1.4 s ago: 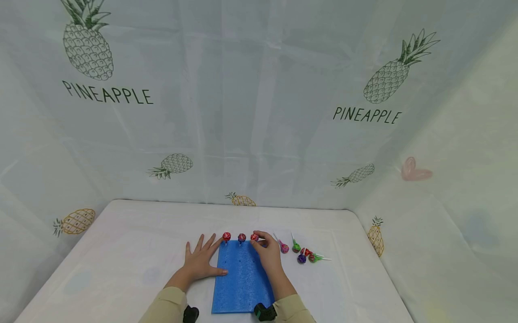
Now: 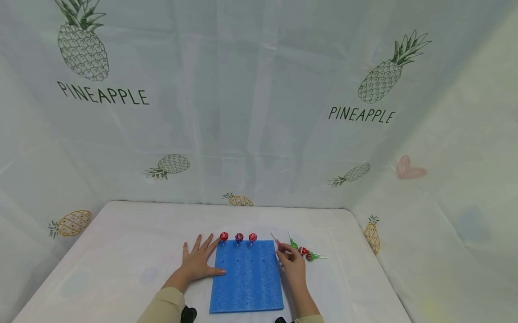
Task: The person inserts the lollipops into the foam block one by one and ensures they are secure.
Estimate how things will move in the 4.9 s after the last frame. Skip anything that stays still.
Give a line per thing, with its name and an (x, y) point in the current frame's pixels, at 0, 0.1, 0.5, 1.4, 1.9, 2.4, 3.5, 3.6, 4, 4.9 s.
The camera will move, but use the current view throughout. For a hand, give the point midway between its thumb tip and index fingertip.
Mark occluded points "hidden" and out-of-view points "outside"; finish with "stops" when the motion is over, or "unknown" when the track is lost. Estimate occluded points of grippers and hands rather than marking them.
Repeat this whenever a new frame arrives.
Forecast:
green and red lollipop: (294, 245) (294, 245) (293, 246) (290, 252) (292, 255) (293, 256) (295, 252) (296, 251) (286, 246) (275, 248)
right hand: (281, 252) (283, 253) (291, 251) (287, 257) (289, 259) (290, 259) (294, 254) (294, 252) (286, 248) (273, 251)

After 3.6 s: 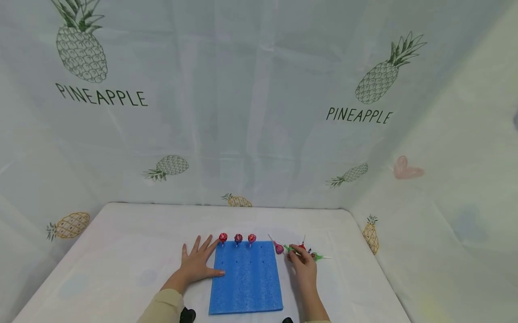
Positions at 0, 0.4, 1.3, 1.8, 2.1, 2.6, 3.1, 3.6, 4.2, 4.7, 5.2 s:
green and red lollipop: (295, 251) (285, 246) (274, 249) (272, 244) (271, 242) (270, 242) (266, 238) stops
right hand: (293, 252) (285, 248) (272, 251) (270, 246) (269, 246) (269, 246) (265, 242) (262, 239) stops

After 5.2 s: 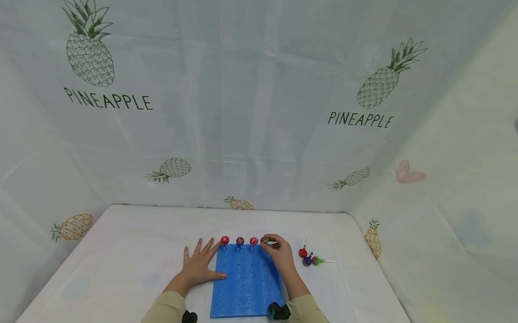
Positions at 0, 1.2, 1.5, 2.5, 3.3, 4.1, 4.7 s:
green and red lollipop: (316, 260) (316, 260) (316, 260) (318, 262) (319, 262) (320, 263) (305, 258)
right hand: (263, 244) (292, 263) (304, 267) (316, 266) (318, 267) (319, 265) (302, 260)

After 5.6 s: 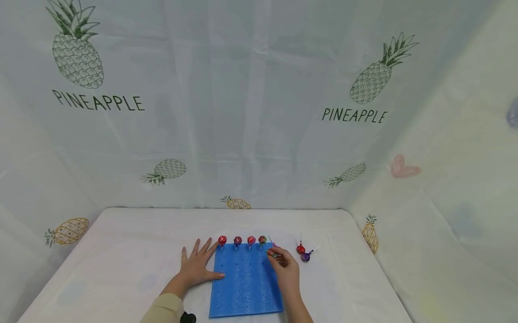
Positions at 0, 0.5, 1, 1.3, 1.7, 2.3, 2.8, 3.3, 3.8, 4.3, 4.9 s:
green and red lollipop: (273, 254) (257, 254) (243, 252) (236, 253) (229, 254) (226, 254) (224, 254) (222, 255) stops
right hand: (270, 256) (256, 256) (243, 255) (236, 256) (230, 256) (227, 256) (225, 256) (222, 257) stops

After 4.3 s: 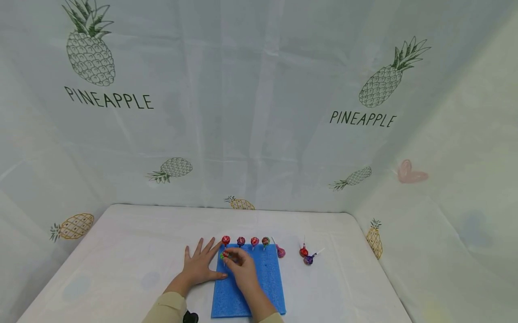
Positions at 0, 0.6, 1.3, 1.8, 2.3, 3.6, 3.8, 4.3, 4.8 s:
right hand: (224, 257) (224, 258) (247, 261) (261, 263) (280, 259) (280, 263) stops

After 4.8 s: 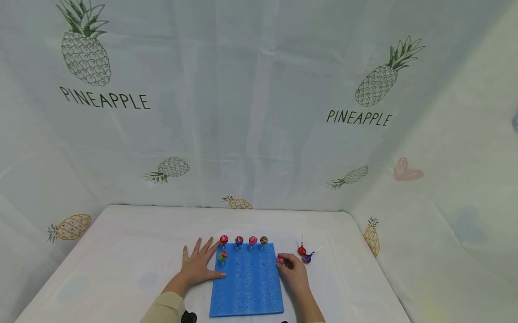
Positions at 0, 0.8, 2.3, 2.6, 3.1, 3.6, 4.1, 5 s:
pink lollipop: (281, 260) (282, 260) (282, 260) (277, 259) (261, 263) (253, 264) (257, 261) (258, 259)
right hand: (279, 264) (280, 262) (280, 259) (275, 257) (261, 259) (252, 262) stops

